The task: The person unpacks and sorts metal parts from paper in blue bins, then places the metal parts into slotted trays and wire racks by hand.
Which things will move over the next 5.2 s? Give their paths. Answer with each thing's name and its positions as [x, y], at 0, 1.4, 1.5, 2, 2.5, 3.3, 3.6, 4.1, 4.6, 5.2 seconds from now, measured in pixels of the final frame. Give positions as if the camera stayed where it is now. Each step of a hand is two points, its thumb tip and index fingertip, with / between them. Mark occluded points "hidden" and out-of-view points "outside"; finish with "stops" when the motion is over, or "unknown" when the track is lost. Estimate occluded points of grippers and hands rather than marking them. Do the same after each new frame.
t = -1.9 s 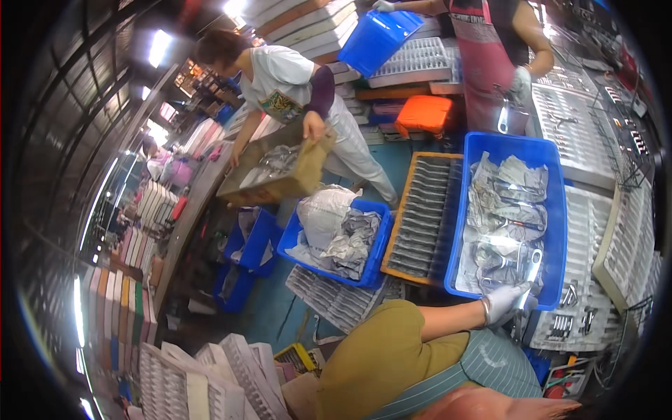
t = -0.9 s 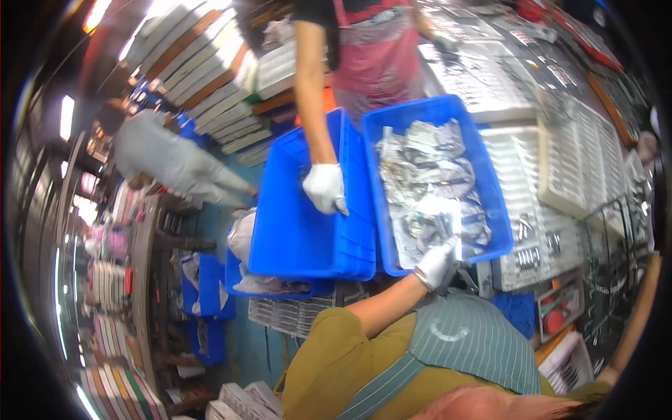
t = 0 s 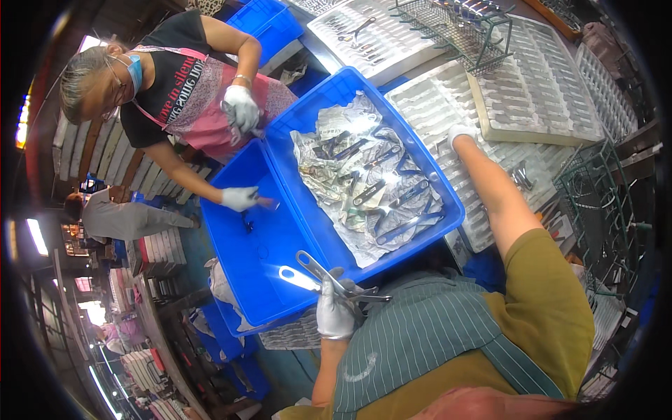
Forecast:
bunch of long metal handles: [334, 285] [335, 280] [336, 279] [332, 275] [331, 280] [272, 294] [262, 284] [288, 233] [303, 222] [305, 224]
left hand: [322, 280]/[339, 271] [325, 274]/[340, 266] [325, 273]/[341, 265] [323, 269]/[339, 261] [327, 273]/[343, 265] [257, 292]/[273, 283] [239, 275]/[250, 267] [280, 228]/[287, 222] [294, 218]/[302, 216] [311, 233]/[311, 232]
right hand: [453, 139]/[455, 135] [460, 132]/[463, 114] [461, 131]/[463, 114] [458, 157]/[461, 150] [433, 140]/[440, 139] [463, 131]/[464, 120] [467, 124]/[468, 118] [481, 151]/[480, 142] [469, 182]/[468, 173] [441, 205]/[440, 197]

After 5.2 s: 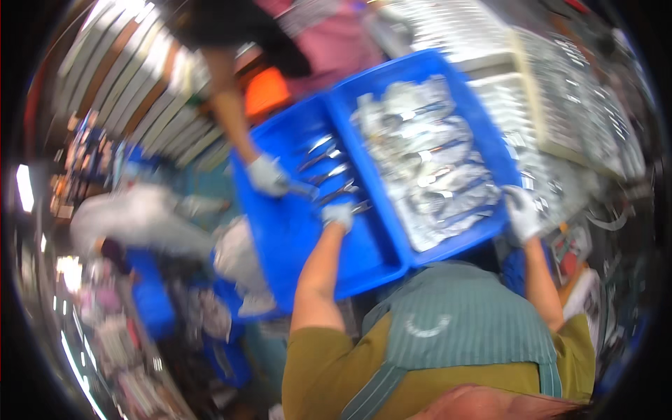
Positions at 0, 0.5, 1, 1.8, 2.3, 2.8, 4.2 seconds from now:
white slotted foam tray: [578, 105] [578, 105] [578, 105] [578, 105] [578, 105] [578, 105] [553, 93]
bunch of curved chrome parts: [612, 84] [612, 84] [612, 84] [630, 134] [642, 154] [520, 263] [431, 295]
left hand: [351, 211]/[348, 211] [352, 194]/[345, 192] [402, 204]/[400, 199] [426, 225]/[423, 220] [465, 225]/[464, 218] [469, 205]/[500, 205] [420, 304]/[428, 272]
right hand: [508, 198]/[507, 191] [541, 203]/[541, 192] [629, 153]/[631, 131] [608, 131]/[600, 107] [630, 129]/[626, 113] [505, 238]/[492, 232] [548, 131]/[540, 135]

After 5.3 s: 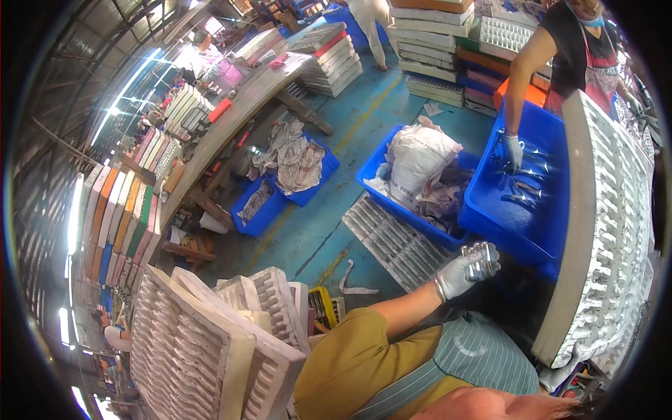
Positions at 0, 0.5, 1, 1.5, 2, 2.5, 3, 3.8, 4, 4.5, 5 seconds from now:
white slotted foam tray: [601, 231] [530, 193] [185, 384] [208, 407] hidden hidden hidden hidden hidden hidden hidden
bunch of curved chrome parts: [481, 262] [457, 301] [414, 346] [493, 343] [565, 295] [607, 312] [604, 350] [614, 316] [623, 318] stops
left hand: [481, 255]/[491, 249] [452, 286]/[462, 279] [422, 332]/[425, 316] [460, 303]/[487, 303] [557, 312]/[565, 304] [586, 280]/[581, 285] [567, 293]/[569, 285] [562, 291]/[564, 280] [565, 291]/[567, 284] [569, 291]/[571, 288] [608, 331]/[604, 339]
right hand: [577, 348]/[571, 334] [570, 330]/[566, 315] [311, 393]/[293, 333] [501, 341]/[506, 327] [532, 309]/[537, 291] [591, 309]/[589, 306] [601, 343]/[599, 347] [612, 323]/[614, 323] [607, 319]/[609, 317] unknown

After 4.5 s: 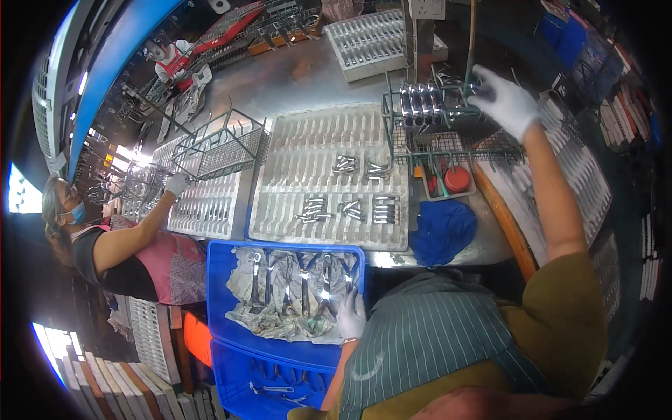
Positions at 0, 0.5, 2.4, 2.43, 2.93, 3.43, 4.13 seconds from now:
bunch of curved chrome parts: [422, 105] [422, 105] [347, 239] [347, 239] [346, 253] [331, 175] [328, 170]
left hand: [359, 299]/[354, 292] [387, 267]/[394, 246] [348, 240]/[367, 218] [349, 243]/[368, 222] [364, 254]/[368, 243] [368, 301]/[354, 297] [376, 300]/[361, 305]
right hand: [476, 95]/[479, 68] [418, 252]/[400, 229] [363, 249]/[321, 239] [363, 254]/[320, 243] [362, 283]/[342, 268] [323, 185]/[325, 186] [330, 181]/[332, 176]

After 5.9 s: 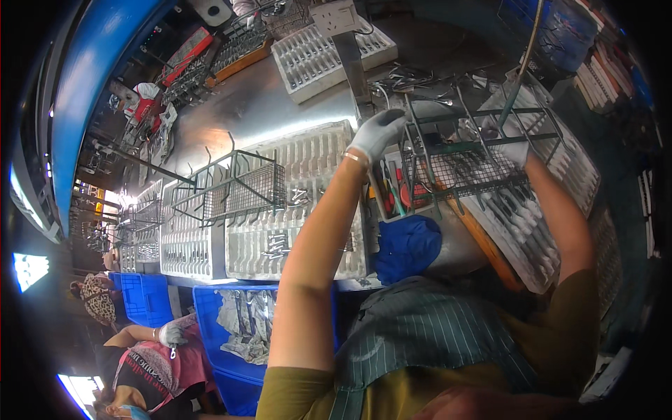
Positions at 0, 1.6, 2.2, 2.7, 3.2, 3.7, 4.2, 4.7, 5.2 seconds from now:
bunch of short chrome brackets: [340, 237] [340, 237] [340, 261] [332, 281] [321, 375] [317, 369] [322, 374] [319, 385] [320, 380]
left hand: [407, 121]/[404, 113] [375, 230]/[388, 234] [357, 318]/[373, 316] [320, 362]/[332, 357] outside/[310, 419] [320, 414]/[308, 408] [328, 417]/[314, 409] outside/[312, 417] [325, 419]/[310, 412]

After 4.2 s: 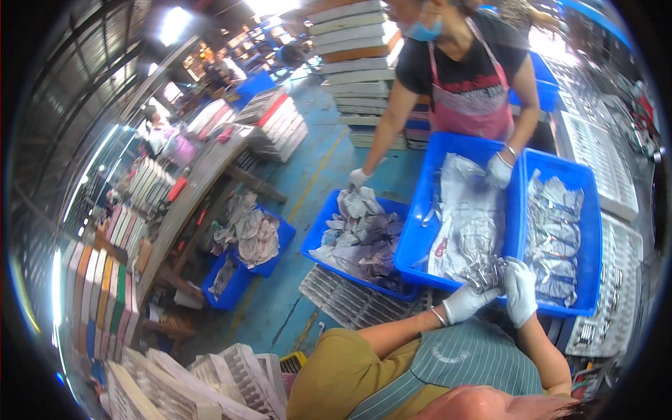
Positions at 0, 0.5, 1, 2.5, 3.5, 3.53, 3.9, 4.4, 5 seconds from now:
bunch of short chrome brackets: [486, 273] [487, 267] [493, 271] [502, 268] [482, 271] [483, 271] [482, 281] [499, 299] [488, 301]
left hand: [498, 292]/[505, 275] [503, 290]/[513, 278] [511, 295]/[517, 277] [487, 259]/[502, 251] [490, 292]/[496, 279] [490, 294]/[497, 281] [493, 305]/[499, 293] [496, 324]/[504, 319] [499, 316]/[495, 320]
right hand: [506, 271]/[503, 268] [517, 257]/[499, 273] [514, 258]/[502, 268] [539, 236]/[526, 242] [479, 282]/[473, 273] [478, 285]/[473, 275] [491, 271]/[498, 246] [494, 255]/[493, 272] [494, 284]/[487, 274]

